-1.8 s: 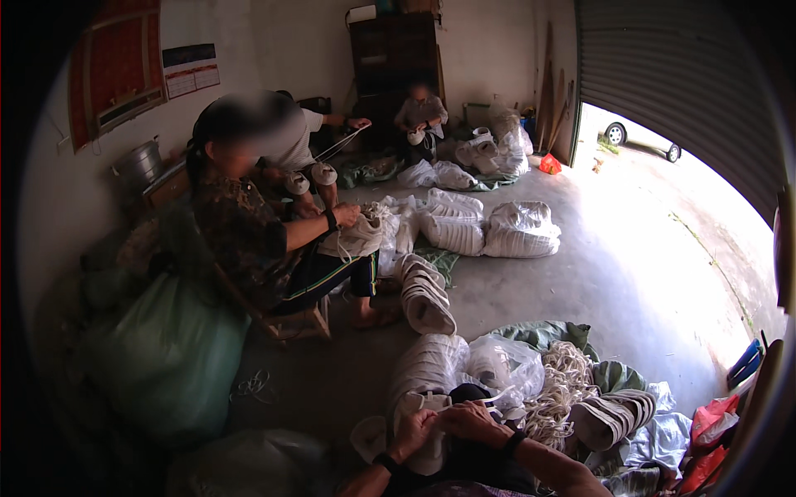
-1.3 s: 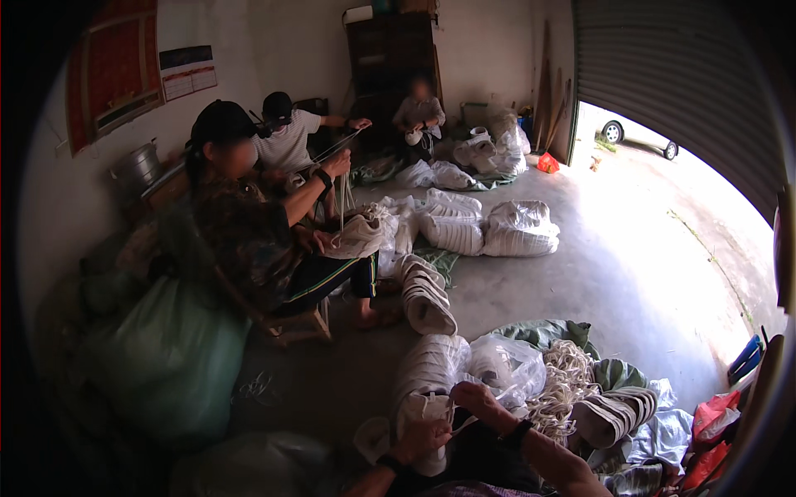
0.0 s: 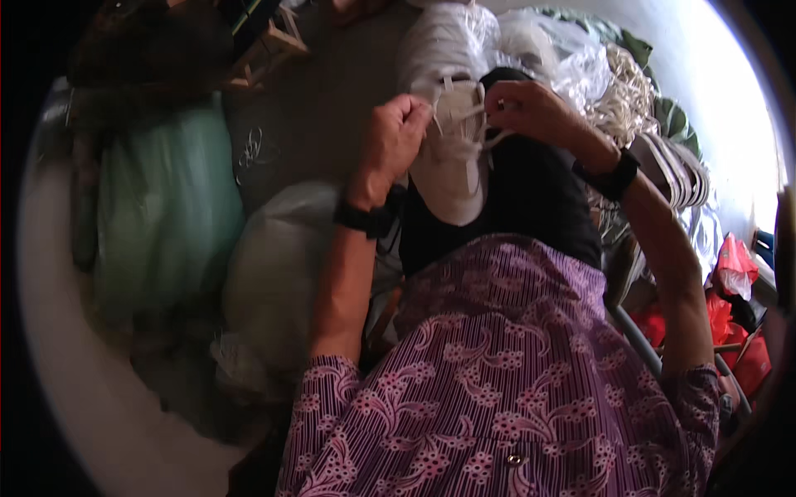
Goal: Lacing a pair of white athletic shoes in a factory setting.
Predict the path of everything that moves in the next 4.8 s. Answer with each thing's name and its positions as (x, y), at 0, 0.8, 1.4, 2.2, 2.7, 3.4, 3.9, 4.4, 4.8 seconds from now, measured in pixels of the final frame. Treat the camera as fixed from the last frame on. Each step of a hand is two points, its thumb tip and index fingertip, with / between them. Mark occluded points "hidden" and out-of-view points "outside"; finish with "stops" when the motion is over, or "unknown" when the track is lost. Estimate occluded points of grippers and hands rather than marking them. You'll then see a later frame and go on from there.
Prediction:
flat white shoelace: (463, 127) (471, 134) (489, 124) (483, 117) (474, 122) (459, 131) (486, 129) (474, 130) (459, 135)
left hand: (433, 109)/(433, 117) (473, 136)/(472, 137) (488, 135)/(488, 142) (486, 136)/(485, 142) (451, 116)/(454, 119) (445, 129)/(432, 125) (494, 128)/(488, 123) (431, 97)/(442, 106) (363, 118)/(375, 121)
right hand: (499, 117)/(495, 107) (484, 130)/(484, 127) (532, 102)/(537, 103) (517, 116)/(524, 116) (600, 81)/(606, 80) (484, 117)/(478, 106) (511, 115)/(511, 112) (551, 131)/(547, 131) (597, 139)/(589, 139)

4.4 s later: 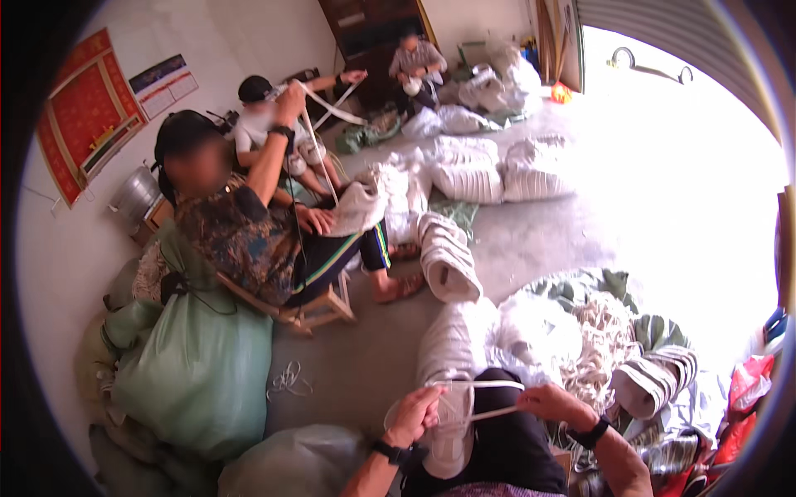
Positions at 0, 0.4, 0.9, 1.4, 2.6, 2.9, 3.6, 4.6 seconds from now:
flat white shoelace: (465, 413) (456, 415) (436, 424) (436, 430) (444, 421) stops
left hand: (438, 390)/(445, 396) (389, 397)/(397, 400) (242, 413)/(246, 412) (204, 443)/(206, 443) (342, 403)/(355, 407) (392, 408)/(401, 414) (420, 412)/(422, 422) (432, 413)/(426, 421)
right hand: (523, 405)/(521, 405) (562, 399)/(556, 401) (694, 354)/(685, 355) (711, 367)/(705, 365) (484, 417)/(491, 421) (483, 419)/(489, 423) stops

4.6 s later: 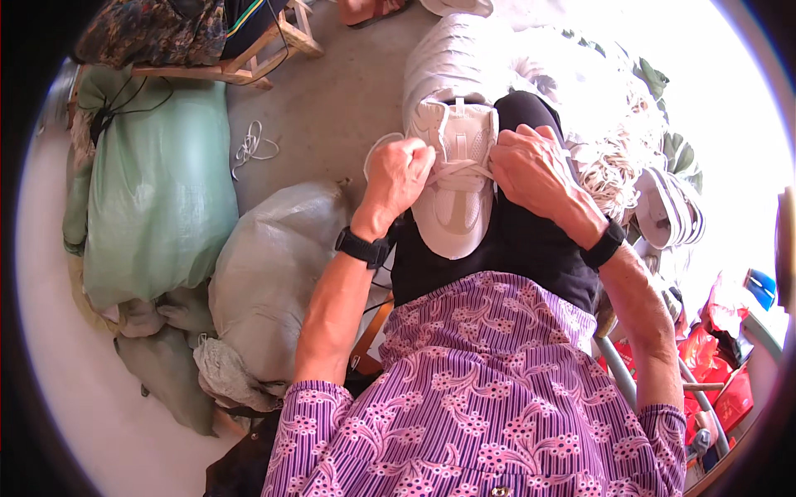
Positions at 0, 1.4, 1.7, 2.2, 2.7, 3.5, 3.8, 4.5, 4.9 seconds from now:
flat white shoelace: (455, 168) (448, 164) (450, 163) (431, 158) (460, 162) (440, 160) (442, 163) (461, 154) (464, 159)
left hand: (433, 153)/(424, 165) (421, 164)/(428, 158) (427, 162)/(430, 157) (338, 141)/(351, 143) (308, 142)/(318, 127) (364, 158)/(362, 155) (363, 161)/(368, 158) (373, 124)/(382, 104) (396, 129)/(398, 106)
right hand: (501, 169)/(508, 174) (434, 145)/(437, 144) (478, 141)/(477, 131) (464, 148)/(460, 142) (574, 129)/(572, 131) (487, 144)/(486, 139) (499, 144)/(497, 138) (548, 129)/(555, 120) (501, 132)/(500, 125)

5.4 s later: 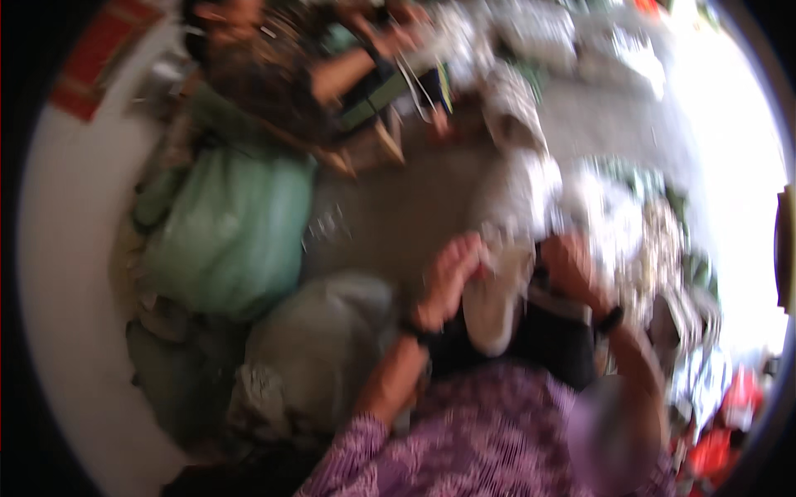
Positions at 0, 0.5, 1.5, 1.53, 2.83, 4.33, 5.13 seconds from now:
flat white shoelace: (500, 273) (506, 281) (509, 281) (509, 281) (515, 277) (531, 278) (536, 273)
left hand: (474, 251)/(476, 240) (484, 259)/(475, 270) (504, 265)/(500, 270) (505, 265)/(501, 270) (516, 278)/(516, 278) (526, 280)/(518, 279) (531, 285)/(527, 290)
right hand: (550, 260)/(550, 252) (587, 246)/(584, 242) (532, 288)/(536, 289) (533, 285)/(538, 287) (524, 286)/(526, 284) (544, 241)/(540, 244) (715, 224)/(712, 230)

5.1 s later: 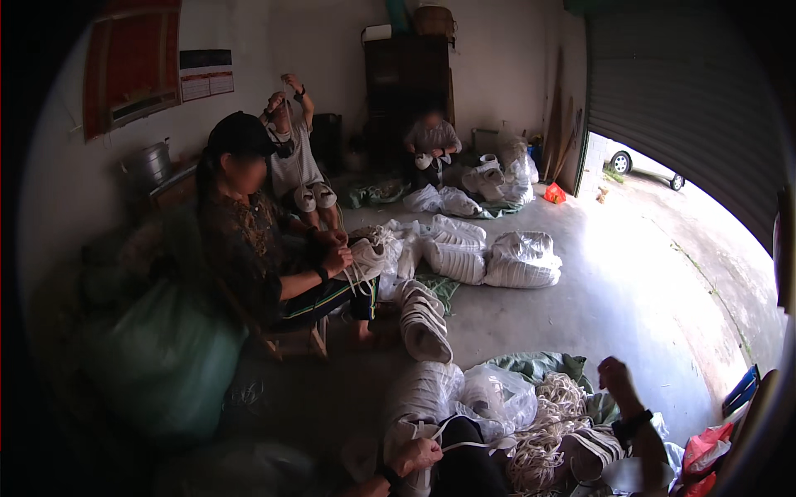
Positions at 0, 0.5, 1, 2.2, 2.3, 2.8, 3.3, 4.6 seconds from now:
flat white shoelace: (445, 445) (438, 434) (433, 436) (428, 435) (428, 439) (420, 448) (423, 447) (418, 442)
left hand: (442, 454)/(439, 459) (440, 453)/(437, 452) (437, 448)/(433, 441) (417, 427)/(416, 423) (413, 428)/(412, 424) (418, 415)/(414, 415) (419, 414)/(415, 411) (243, 395)/(251, 394)
right hand: (599, 367)/(598, 373) (445, 453)/(445, 448) (440, 447)/(439, 446) (462, 448)/(464, 449) (475, 433)/(476, 435) (442, 435)/(442, 421) (451, 435)/(452, 433) (640, 435)/(639, 428)

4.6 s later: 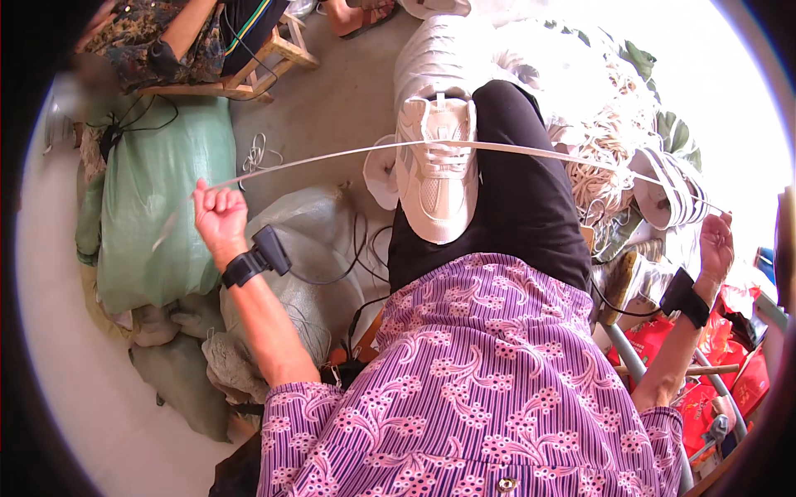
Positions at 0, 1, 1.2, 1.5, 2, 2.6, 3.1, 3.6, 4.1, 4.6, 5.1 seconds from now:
flat white shoelace: (442, 144) (444, 146) (443, 148) (442, 147) (444, 150) (452, 153) (447, 163) (453, 144) (431, 139) (442, 136) (445, 138)
left hand: (193, 188)/(198, 180) (238, 175)/(247, 170) (314, 136)/(325, 136) (400, 127)/(402, 127) (412, 142)/(411, 148) (433, 136)/(426, 139) (420, 142)/(423, 155) (392, 130)/(405, 141) (282, 125)/(298, 111) (337, 116)/(354, 108) (357, 120)/(377, 117)
right hand: (727, 225)/(727, 212) (498, 143)/(497, 146) (494, 142)/(499, 143) (495, 138)/(496, 140) (485, 141)/(490, 143) (487, 142)/(491, 143) (436, 135)/(427, 132) (539, 87)/(535, 86) (462, 119)/(460, 115) (549, 102)/(548, 91) (519, 112)/(505, 98)

